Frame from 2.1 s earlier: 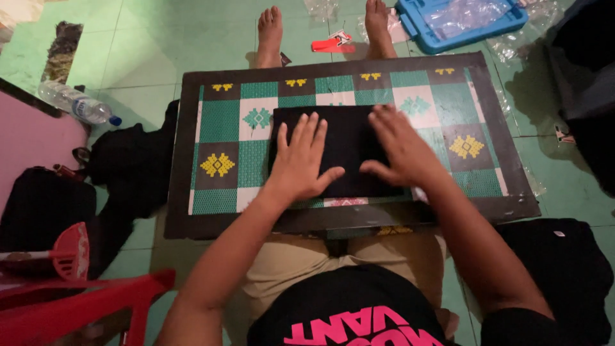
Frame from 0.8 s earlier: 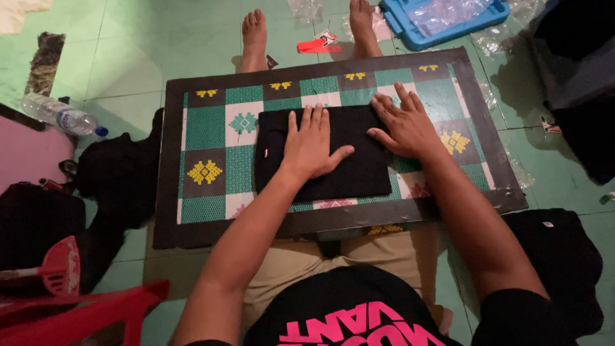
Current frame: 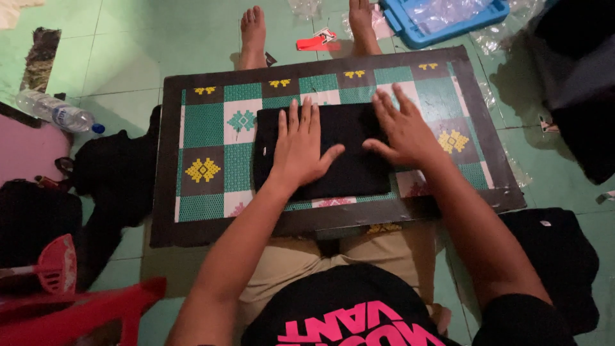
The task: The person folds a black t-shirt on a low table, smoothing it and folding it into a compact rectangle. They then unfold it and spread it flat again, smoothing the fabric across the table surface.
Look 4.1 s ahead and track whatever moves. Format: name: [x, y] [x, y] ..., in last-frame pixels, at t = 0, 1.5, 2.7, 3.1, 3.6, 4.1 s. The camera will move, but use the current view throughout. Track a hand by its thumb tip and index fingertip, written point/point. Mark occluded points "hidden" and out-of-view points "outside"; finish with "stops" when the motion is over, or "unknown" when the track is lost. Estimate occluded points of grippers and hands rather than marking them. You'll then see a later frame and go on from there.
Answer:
folded black t-shirt: [322, 152] [321, 150] outside [607, 277] [569, 273] [533, 255]
left hand: [345, 146]/[314, 106] [273, 153]/[254, 145] [559, 196]/[612, 161] [568, 231]/outside [549, 230]/[579, 226] [528, 234]/[551, 207]
right hand: [361, 143]/[374, 98] [364, 143]/[381, 101] outside [586, 335]/outside [578, 327]/outside [537, 234]/[569, 222]

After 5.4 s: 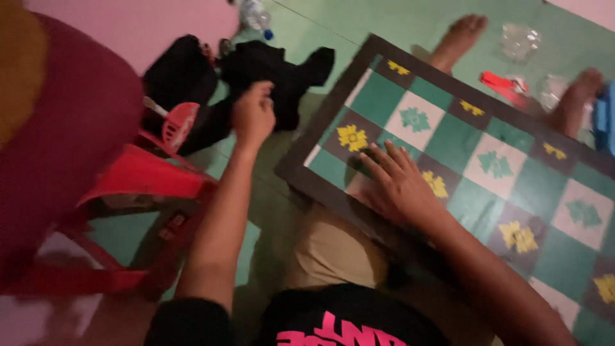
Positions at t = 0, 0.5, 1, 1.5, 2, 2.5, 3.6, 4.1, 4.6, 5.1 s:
loose black t-shirt: [269, 82] [279, 87] [343, 91] [459, 180] [483, 218] [458, 209] [453, 211] stops
left hand: [268, 101]/[271, 86] [272, 96]/[275, 83] [394, 96]/[405, 48] [370, 169]/[374, 154] [416, 126]/[430, 117] [430, 133]/[414, 125] [432, 168]/[422, 164] [443, 163]/[429, 159] [435, 161]/[412, 163] [434, 186]/[427, 175]
right hand: [365, 196]/[362, 157] [367, 188]/[363, 153] [368, 167]/[417, 100] [555, 201]/[569, 172] outside [429, 249]/[445, 233] [565, 244]/[591, 228] [593, 221]/[602, 202] [587, 220]/[584, 217] [483, 197]/[491, 179]

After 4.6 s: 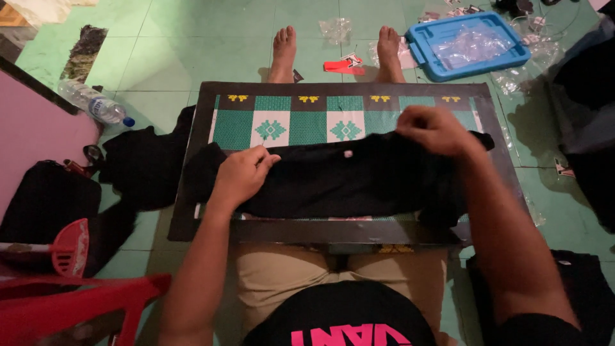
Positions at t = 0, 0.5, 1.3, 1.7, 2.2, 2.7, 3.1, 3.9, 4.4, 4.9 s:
loose black t-shirt: [341, 178] [343, 180] [355, 180] [375, 175] [427, 160] [427, 157] [424, 158] [406, 157] [399, 148] [384, 153]
left hand: [276, 156]/[265, 168] [290, 175]/[282, 169] [246, 190]/[225, 190] [285, 191]/[267, 173] [351, 133]/[349, 116] [342, 136]/[349, 107] [360, 140]/[363, 136] [280, 130]/[293, 121] [292, 105]/[296, 96] [266, 97]/[274, 86]
right hand: [399, 133]/[398, 132] [332, 159]/[330, 143] [383, 153]/[383, 151] [357, 170]/[369, 151] [416, 165]/[442, 147] [445, 148]/[453, 134] [441, 156]/[446, 145] [384, 203]/[391, 195] [385, 177]/[393, 173] [334, 206]/[340, 196]

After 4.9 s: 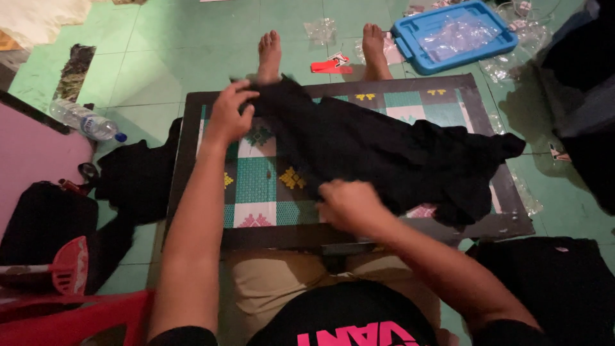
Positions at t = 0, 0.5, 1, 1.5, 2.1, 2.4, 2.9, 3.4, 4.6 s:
loose black t-shirt: [370, 154] [365, 154] [369, 152] [369, 155] [363, 154] [370, 152] [399, 142] [402, 134] [360, 154]
left hand: [250, 106]/[258, 95] [336, 209]/[335, 178] [321, 191]/[314, 186] [325, 150]/[315, 146] [299, 158]/[297, 155] [295, 159]/[297, 153] [339, 107]/[346, 103] [300, 110]/[305, 103] [272, 90]/[285, 63]
right hand: [324, 210]/[329, 200] [412, 184]/[406, 154] [430, 188]/[432, 181] [424, 156]/[425, 137] [402, 156]/[407, 149] [408, 165]/[412, 158] [432, 150]/[435, 141] [393, 181]/[401, 173] [285, 225]/[285, 207]

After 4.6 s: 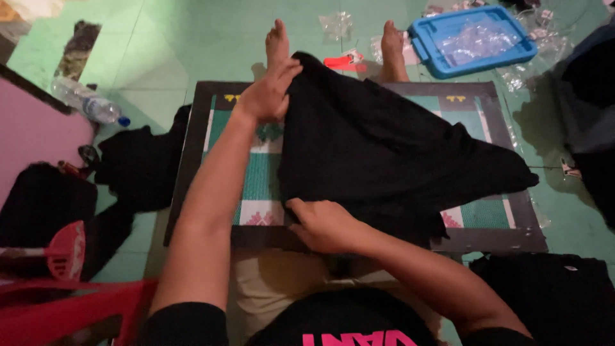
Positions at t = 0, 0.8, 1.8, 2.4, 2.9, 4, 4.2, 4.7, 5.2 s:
loose black t-shirt: [375, 159] [372, 170] [349, 165] [352, 164] [338, 167] [331, 174] [325, 173] [328, 181] [322, 179]
left hand: [287, 85]/[302, 57] [302, 195]/[290, 170] [247, 187]/[254, 178] [274, 209]/[254, 193] [250, 219]/[244, 199] [227, 216]/[220, 202] [220, 224]/[218, 212] [224, 151]/[213, 144] [218, 113]/[212, 112]
right hand: [292, 227]/[293, 207] [296, 101]/[287, 102] [282, 82]/[276, 66] [267, 113]/[250, 101] [227, 82]/[223, 82] [263, 310]/[267, 294] [249, 311]/[245, 307] [252, 106]/[248, 97] [238, 76]/[235, 79]

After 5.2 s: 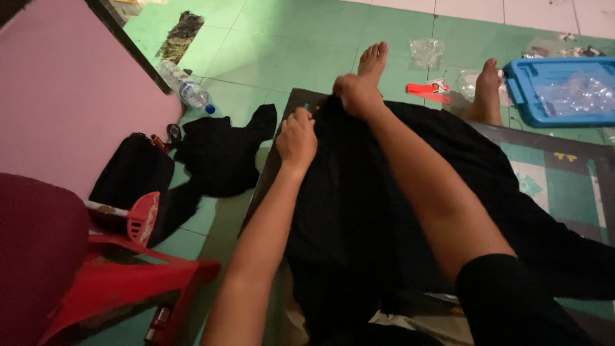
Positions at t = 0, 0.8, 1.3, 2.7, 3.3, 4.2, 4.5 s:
loose black t-shirt: [399, 207] [408, 199] [412, 198] [417, 205] [441, 206] [452, 206] [464, 201]
left hand: [313, 121]/[307, 118] [415, 265]/[405, 241] [474, 290]/[468, 266] [473, 181]/[491, 172] [514, 144]/[531, 142] [567, 140]/[579, 137] [591, 124]/[606, 118]
right hand: [337, 88]/[333, 90] [485, 189]/[492, 177] [572, 266]/[595, 255] [583, 307]/[585, 301] outside outside outside

